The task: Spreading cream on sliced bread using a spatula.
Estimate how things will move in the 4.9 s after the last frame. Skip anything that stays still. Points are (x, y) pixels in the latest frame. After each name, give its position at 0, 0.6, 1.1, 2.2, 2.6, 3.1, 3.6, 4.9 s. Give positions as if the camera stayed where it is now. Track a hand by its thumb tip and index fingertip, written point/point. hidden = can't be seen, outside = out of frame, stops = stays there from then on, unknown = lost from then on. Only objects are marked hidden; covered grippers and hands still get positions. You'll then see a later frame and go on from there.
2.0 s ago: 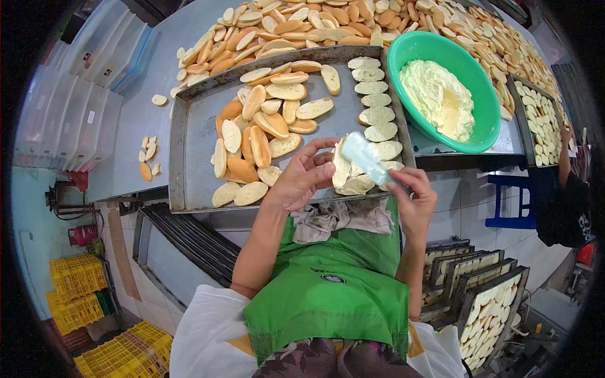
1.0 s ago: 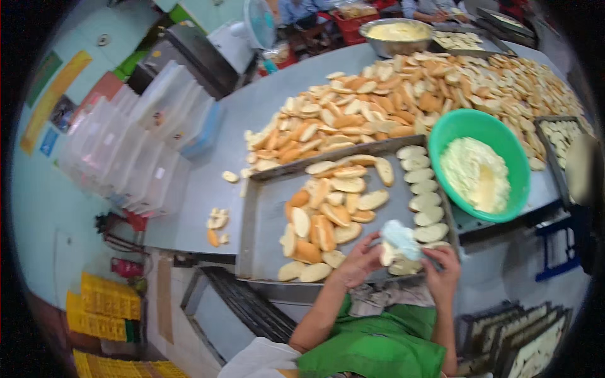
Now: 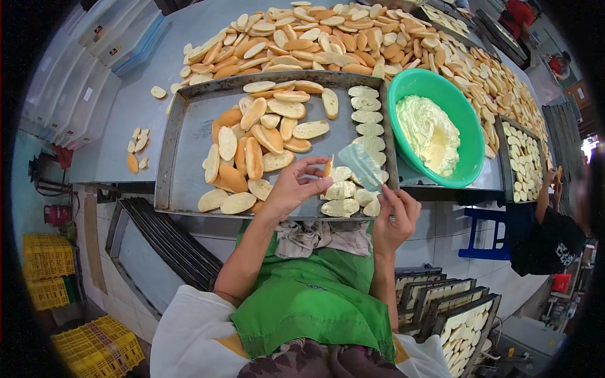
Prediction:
light blue spatula: (363, 167) (407, 178) (458, 164) (377, 175) (361, 165) (360, 181) (345, 189) (362, 181)
oval bread slice: (329, 170) (336, 156) (342, 161) stops
oval bread slice: (310, 129) (310, 129) (320, 130) (330, 164) (319, 163) (303, 158) (326, 173) (333, 195)
left hand: (330, 182)/(327, 163) (329, 151)/(335, 146) (310, 126)/(314, 115) (313, 156)/(323, 141) (308, 165)/(308, 139) (302, 168)/(296, 130) (311, 169)/(314, 142) (321, 188)/(333, 165)
right hand: (382, 199)/(382, 188) (411, 209)/(420, 198) (467, 191)/(469, 184) (402, 201)/(402, 191) (385, 191)/(387, 178) (384, 203)/(386, 191) (371, 204)/(377, 194) (390, 203)/(389, 195)

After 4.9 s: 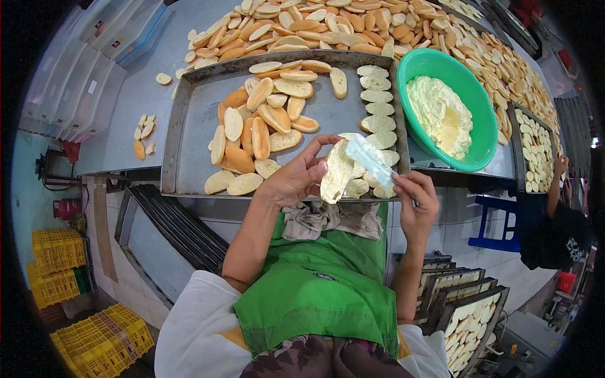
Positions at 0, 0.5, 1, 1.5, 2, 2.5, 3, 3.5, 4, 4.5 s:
light blue spatula: (371, 161) (376, 146) (416, 152) (418, 154) (459, 125) (465, 143) (351, 159) (361, 169) (373, 139) (406, 145)
oval bread slice: (337, 171) (337, 174) (292, 163) (311, 188) stops
oval bread slice: (285, 141) (285, 141) (285, 141) (288, 139) (279, 130) (295, 138) (329, 146) (327, 148) (342, 186) (305, 167)
left hand: (326, 166)/(340, 143) (326, 162)/(337, 148) (287, 157)/(289, 152) (291, 142)/(295, 136) (278, 140)/(270, 127) (276, 138)/(293, 123) (313, 151)/(319, 126) (318, 151)/(313, 121) (326, 189)/(338, 147) (302, 156)/(309, 149)
right hand: (399, 184)/(399, 175) (398, 180)/(397, 168) (423, 188)/(427, 177) (428, 189)/(432, 177) (474, 139)/(472, 136) (489, 160)/(487, 159) (379, 181)/(378, 168) (386, 186)/(389, 176) (398, 171)/(402, 160) (415, 179)/(421, 168)

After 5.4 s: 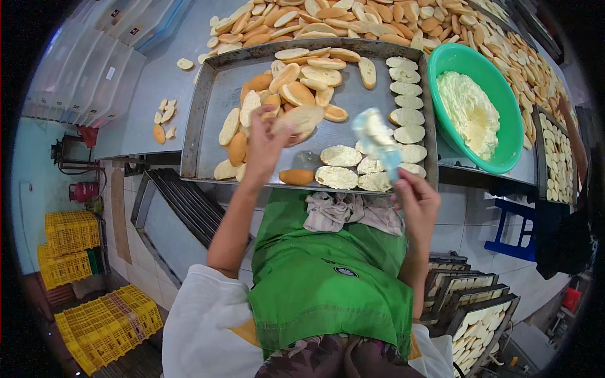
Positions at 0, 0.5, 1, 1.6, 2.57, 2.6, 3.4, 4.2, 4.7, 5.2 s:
light blue spatula: (379, 142) (368, 140) (362, 156) (372, 146) (390, 141) (389, 141) (414, 143) (475, 132) (481, 142) (370, 146)
oval bread slice: (299, 121) (340, 146) (333, 133) (356, 162) (347, 150) (345, 149) (330, 133) (339, 135) stops
oval bread slice: hidden (293, 135) (293, 135) (293, 135) (293, 135) (293, 135) hidden (299, 130) (300, 134) (344, 142)
left hand: (291, 124)/(278, 112) (325, 141)/(328, 130) (324, 142)/(320, 111) (348, 167)/(348, 133) (333, 152)/(340, 131) (331, 152)/(339, 131) (325, 127)/(328, 120) (291, 145)/(294, 124) (289, 150)/(298, 123) (326, 145)/(335, 118)
right hand: (398, 182)/(399, 170) (380, 175)/(385, 163) (391, 181)/(394, 168) (393, 171)/(398, 161) (404, 172)/(409, 161) (400, 174)/(406, 162) (425, 176)/(433, 163) (495, 141)/(496, 139) (506, 159)/(505, 154) (398, 177)/(399, 164)

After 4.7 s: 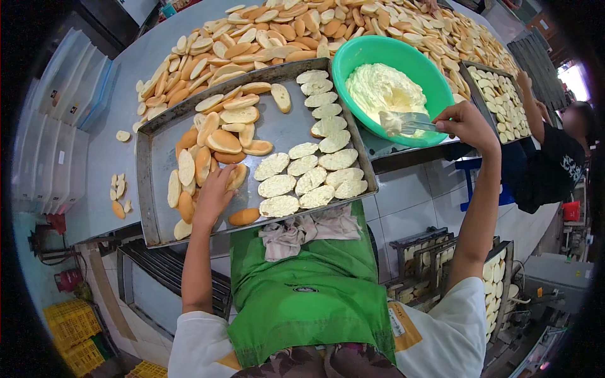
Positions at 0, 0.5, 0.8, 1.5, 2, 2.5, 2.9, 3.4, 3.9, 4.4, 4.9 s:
light blue spatula: (408, 123) (295, 169) (308, 163) (301, 160) (345, 139) (345, 141) (351, 142) (350, 145) (356, 143) (353, 142) (343, 145)
oval bread slice: (235, 177) (262, 177) (245, 170) (283, 204) (240, 193) (225, 202) (238, 212) (245, 214) stops
golden crusted bread slice: (202, 164) (202, 164) (202, 164) (202, 164) (202, 164) (202, 164) (202, 164) (202, 161) (171, 165) (130, 193) (131, 190)
left hand: (233, 193)/(232, 166) (251, 183)/(256, 154) (242, 178)/(238, 148) (275, 207)/(278, 168) (233, 192)/(227, 176) (226, 206)/(206, 187) (230, 218)/(216, 199) (214, 180)/(202, 171) (166, 176)/(167, 171) (138, 203)/(129, 200) (194, 149)/(189, 138)
right hand: (439, 128)/(437, 124) (331, 188)/(327, 176) (338, 183)/(337, 169) (331, 175)/(332, 165) (357, 170)/(363, 159) (360, 170)/(366, 159) (363, 172)/(369, 161) (363, 175)/(369, 164) (369, 173)/(371, 164) (366, 172)/(369, 163) (360, 175)/(362, 166)

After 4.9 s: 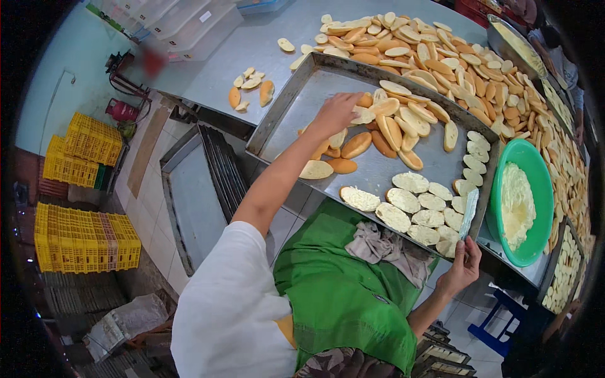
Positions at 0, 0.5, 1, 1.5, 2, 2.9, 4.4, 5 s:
light blue spatula: (469, 214) (468, 207) (415, 200) (417, 221) (441, 193) (475, 228) (483, 239) (480, 230)
oval bread slice: (360, 115) (373, 138) (408, 188) (397, 166) (412, 216) (428, 163) (445, 159) (366, 181)
left hand: (356, 112)/(358, 100) (371, 137)/(370, 122) (404, 183)/(412, 168) (399, 167)/(401, 143) (412, 211)/(422, 189) (429, 154)/(431, 152) (433, 159)/(438, 152) (359, 171)/(369, 167)
right hand: (462, 245)/(468, 239) (458, 241)/(458, 235) (424, 228)/(433, 217) (436, 244)/(444, 234) (448, 227)/(458, 220) (466, 256)/(476, 251) (472, 266)/(481, 262) (470, 259)/(479, 254)

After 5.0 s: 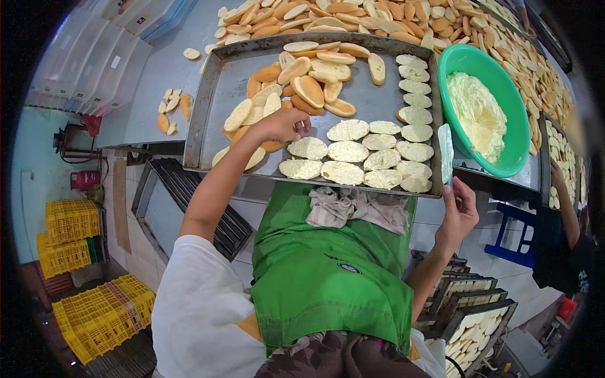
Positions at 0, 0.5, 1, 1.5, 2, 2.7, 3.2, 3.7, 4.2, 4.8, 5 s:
light blue spatula: (446, 154) (487, 145) (483, 151) (500, 175) (396, 133) (391, 156) (419, 148) (406, 173) (406, 133) (451, 151) (450, 148)
oval bread slice: hidden hidden (287, 98) (275, 91) (350, 126) (356, 125) (373, 141) (384, 146) (375, 114) (380, 114) (380, 116)
left hand: (296, 140)/(305, 132) (306, 102)/(317, 88) (282, 107)/(293, 92) (260, 85)/(272, 79) (327, 125)/(341, 105) (344, 127)/(346, 103) (359, 137)/(370, 113) (376, 150)/(381, 129) (360, 111)/(363, 94) (371, 120)/(364, 105) (358, 109)/(358, 98)
right hand: (446, 188)/(455, 180) (489, 181)/(494, 175) (504, 157)/(503, 154) (520, 185)/(519, 187) (421, 163)/(419, 152) (415, 179)/(421, 166) (441, 174)/(439, 169) (435, 184)/(435, 181) (420, 166)/(424, 162) (451, 184)/(452, 180) (450, 182)/(452, 178)

